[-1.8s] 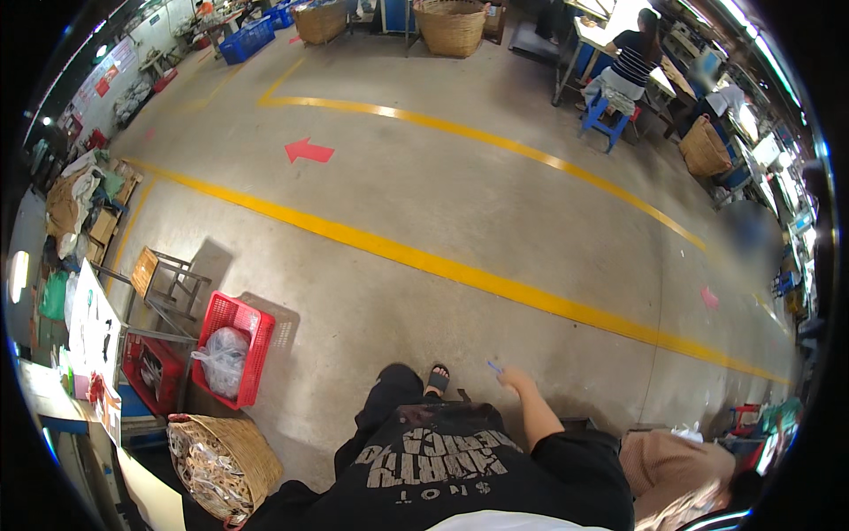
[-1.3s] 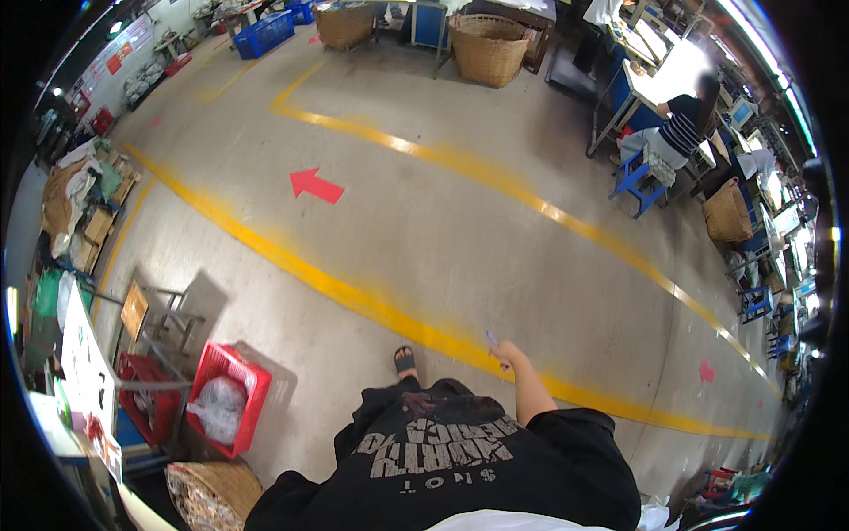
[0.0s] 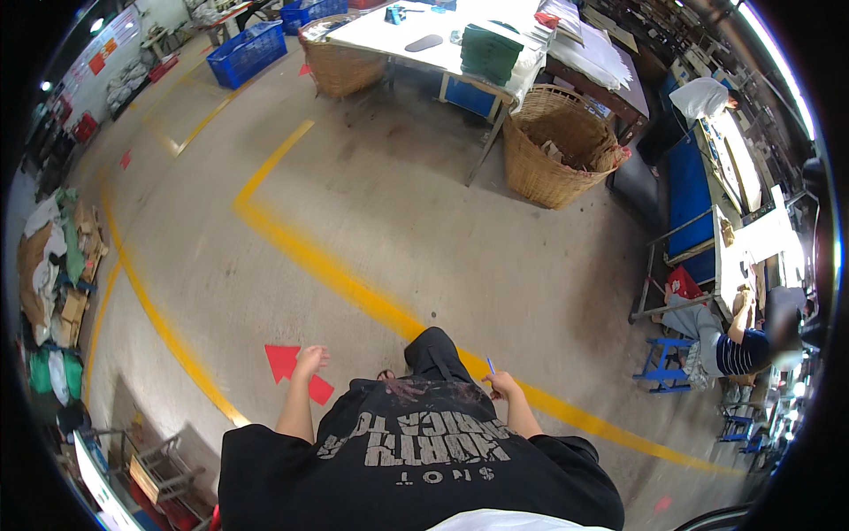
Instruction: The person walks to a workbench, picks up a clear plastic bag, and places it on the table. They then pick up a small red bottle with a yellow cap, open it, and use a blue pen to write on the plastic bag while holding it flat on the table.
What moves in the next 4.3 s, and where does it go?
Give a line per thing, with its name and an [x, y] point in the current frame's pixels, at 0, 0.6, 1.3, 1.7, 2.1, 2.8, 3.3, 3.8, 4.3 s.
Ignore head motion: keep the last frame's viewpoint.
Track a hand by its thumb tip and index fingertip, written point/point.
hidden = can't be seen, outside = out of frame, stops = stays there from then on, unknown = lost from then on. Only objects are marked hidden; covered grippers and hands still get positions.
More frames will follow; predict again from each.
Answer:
blue pen: [492, 368] [492, 179] [513, 11] [503, 59] hidden hidden [410, 29] stops
clear plastic bag: hidden hidden hidden [502, 59] [515, 37] outside [424, 38] [398, 22] [413, 22]
clear plastic bag: hidden hidden hidden [490, 27] [501, 11] outside [431, 4] [407, 9] outside
left hand: [321, 350]/[328, 349] [355, 243]/[360, 249] [376, 68]/[384, 66] [392, 67]/[398, 67] [393, 68]/[399, 69] [402, 51]/[409, 57] [403, 37]/[413, 44] [374, 6]/[386, 5] [391, 11]/[401, 5]
right hand: [486, 379]/[484, 382] [486, 184]/[488, 187] [509, 15]/[510, 17] [503, 60]/[511, 64] [526, 69]/[533, 70] outside [406, 26]/[412, 33] [409, 32]/[410, 36] [404, 32]/[409, 36]

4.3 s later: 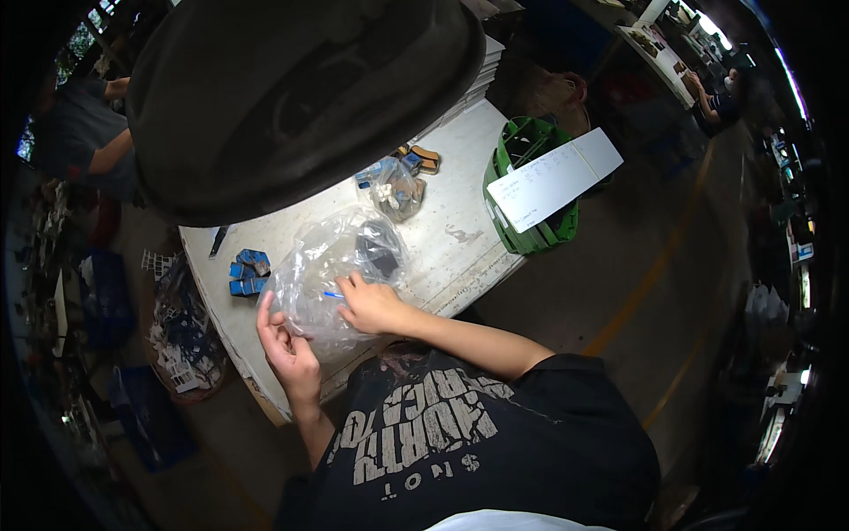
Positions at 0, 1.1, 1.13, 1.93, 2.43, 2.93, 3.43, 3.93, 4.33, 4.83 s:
blue pen: [334, 295] [493, 221] [523, 200] [453, 206] [429, 209] [404, 264] [517, 205] [598, 312] [628, 414] [671, 443]
clear plastic bag: [332, 281] [323, 319] [324, 319] [386, 320] [396, 292] [329, 293] [390, 277] [467, 338] [590, 374] [642, 387]
clear plastic bag: [348, 272] [389, 290] [399, 286] [378, 211] [450, 145] [450, 145] [450, 145] [450, 145] [450, 145] hidden
left hand: [301, 333]/[274, 295] [375, 344]/[350, 309] [374, 344]/[351, 309] [403, 333]/[405, 280] [391, 320]/[353, 276] [298, 295]/[284, 269] [276, 301]/[264, 284] [474, 338]/[466, 301] [562, 340]/[561, 318] [658, 347]/[664, 348]
right hand: [342, 306]/[347, 292] [443, 276]/[436, 264] [468, 260]/[465, 233] [427, 217]/[429, 196] [406, 225]/[410, 201] [383, 284]/[379, 264] [488, 203]/[473, 215] [574, 315]/[576, 324] [612, 432]/[628, 408] [672, 429]/[667, 428]

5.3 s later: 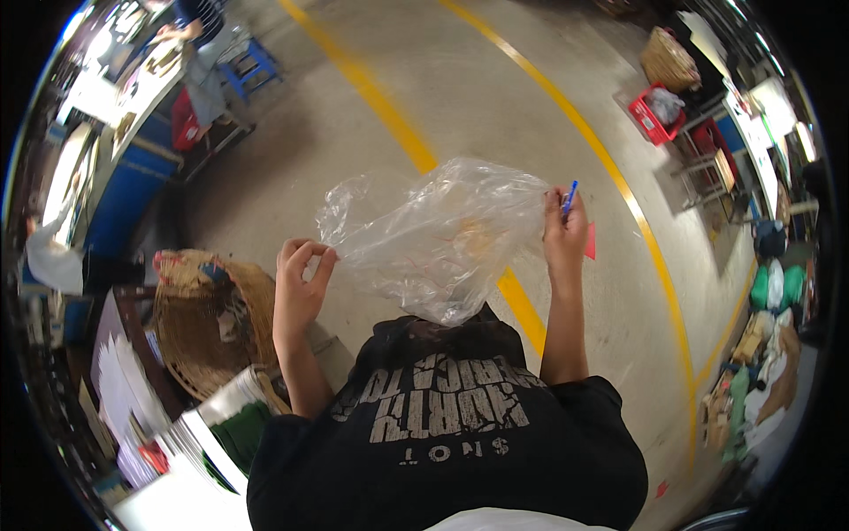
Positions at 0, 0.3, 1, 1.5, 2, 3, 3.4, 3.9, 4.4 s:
blue pen: [570, 199] [573, 184] [628, 131] [656, 103] [670, 88] [671, 30] [662, 11] outside outside
clear plastic bag: [438, 239] [495, 173] [609, 96] [633, 55] [655, 57] [653, 14] [648, 0] outside outside
left hand: [330, 252]/[328, 254] [404, 184]/[399, 193] [559, 56]/[560, 63] [617, 35]/[623, 47] [636, 36]/[641, 43] [639, 3]/[636, 6] outside outside outside
right hand: [550, 195]/[551, 192] [565, 191]/[567, 183] [627, 138]/[631, 139] [630, 79]/[635, 88] [667, 82]/[664, 87] [668, 29]/[667, 29] [659, 10]/[658, 11] outside outside

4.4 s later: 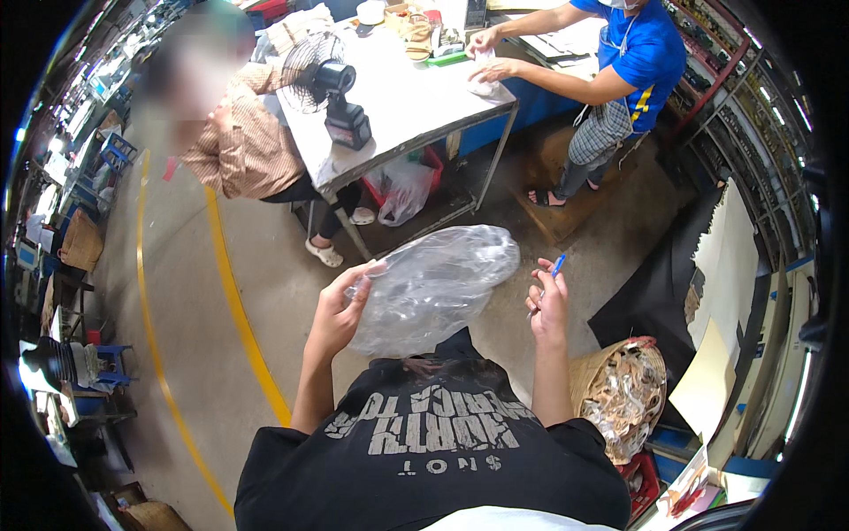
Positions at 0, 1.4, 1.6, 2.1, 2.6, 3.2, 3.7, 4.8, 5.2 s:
blue pen: [557, 267] [470, 53] [468, 52] [456, 37] [426, 113] [433, 108] [381, 78] [381, 114] [380, 71]
clear plastic bag: [431, 289] [427, 143] [423, 127] [411, 100] [404, 134] [405, 145] [404, 143] [408, 155] [408, 149]
small white paper label: hidden hidden hidden hidden [389, 129] [390, 141] hidden [373, 141] [376, 103]
left hand: [371, 282]/[381, 271] [415, 127]/[419, 135] [394, 107]/[400, 112] [369, 95]/[368, 102] [391, 123]/[367, 109] [415, 141]/[373, 124] [407, 131]/[386, 118] [404, 136]/[381, 135] [403, 133]/[379, 123]
right hand: [540, 272]/[542, 260] [454, 58]/[457, 53] [461, 56]/[460, 49] [449, 40]/[445, 38] [439, 119]/[422, 103] [442, 123]/[432, 95] [393, 83]/[385, 74] [398, 118]/[394, 120] [386, 79]/[386, 77]

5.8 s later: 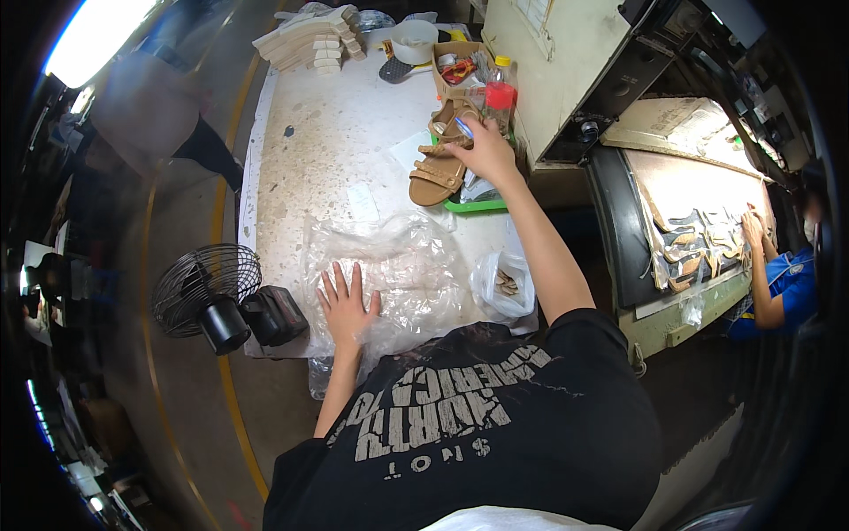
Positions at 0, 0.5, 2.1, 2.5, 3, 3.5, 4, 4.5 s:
blue pen: [464, 129] [381, 170] [575, 144] [517, 236] [406, 217] [481, 128] [500, 107] [459, 169]
tan sandal: [443, 157] [387, 177] [416, 166] stops
bottle with red label and yellow cap: [499, 98] [499, 98] [530, 168] [465, 267] [360, 307] [355, 293] [354, 274] [369, 269]
grey-beige fabric scrap: hidden hidden [477, 181] [477, 181] [477, 181] [466, 137] [467, 131] [428, 210]
left hand: [374, 294]/[354, 265] [370, 300]/[353, 271] [368, 310]/[353, 280] [359, 307]/[345, 278] [383, 320]/[353, 285] [376, 304]/[345, 279] [375, 290]/[343, 262] [390, 289]/[358, 251]
right hand: [450, 143]/[468, 118] [402, 183]/[400, 170] [560, 140]/[574, 131] [482, 242]/[499, 224] [410, 231]/[412, 214] [488, 143]/[490, 137] [484, 116]/[481, 117] [454, 191]/[438, 193]

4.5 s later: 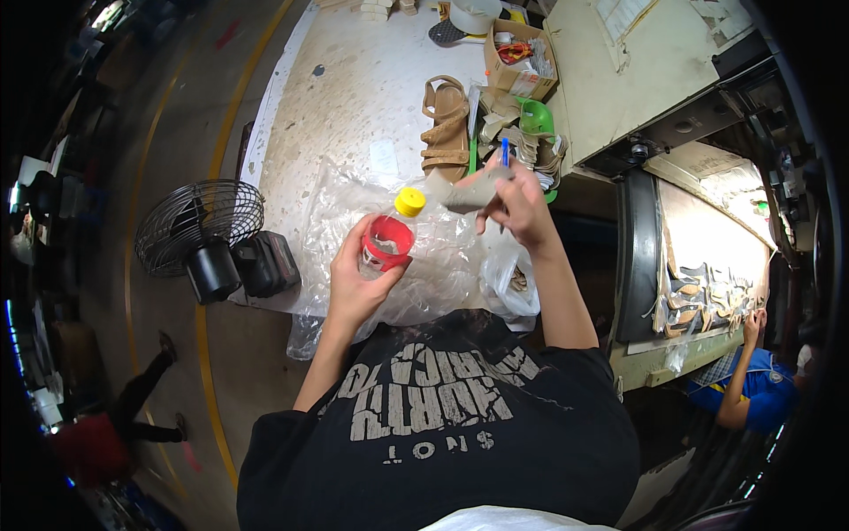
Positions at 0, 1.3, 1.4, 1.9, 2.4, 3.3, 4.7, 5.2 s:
blue pen: [505, 154] [454, 222] [453, 222] [441, 226] [437, 230] [452, 217] [438, 235] [438, 233]
bottle with red label and yellow cap: [387, 240] [378, 241] [375, 241] [367, 237] [367, 240] [383, 243] [364, 238] [365, 237]
grey-beige fabric scrap: [464, 190] [442, 228] [439, 230] [432, 230] [431, 233] [437, 233] [426, 244] [427, 244]
left hand: [404, 262]/[377, 216] [373, 262]/[364, 215] [368, 260]/[364, 214] [349, 248]/[357, 215] [350, 251]/[358, 220] [388, 265]/[372, 218] [337, 242]/[359, 215] [340, 244]/[359, 218]
right hand: [496, 176]/[478, 173] [444, 229]/[438, 214] [441, 230]/[437, 221] [430, 236]/[423, 226] [427, 240]/[420, 227] [439, 226]/[431, 216] [423, 244]/[419, 227] [425, 242]/[420, 226]

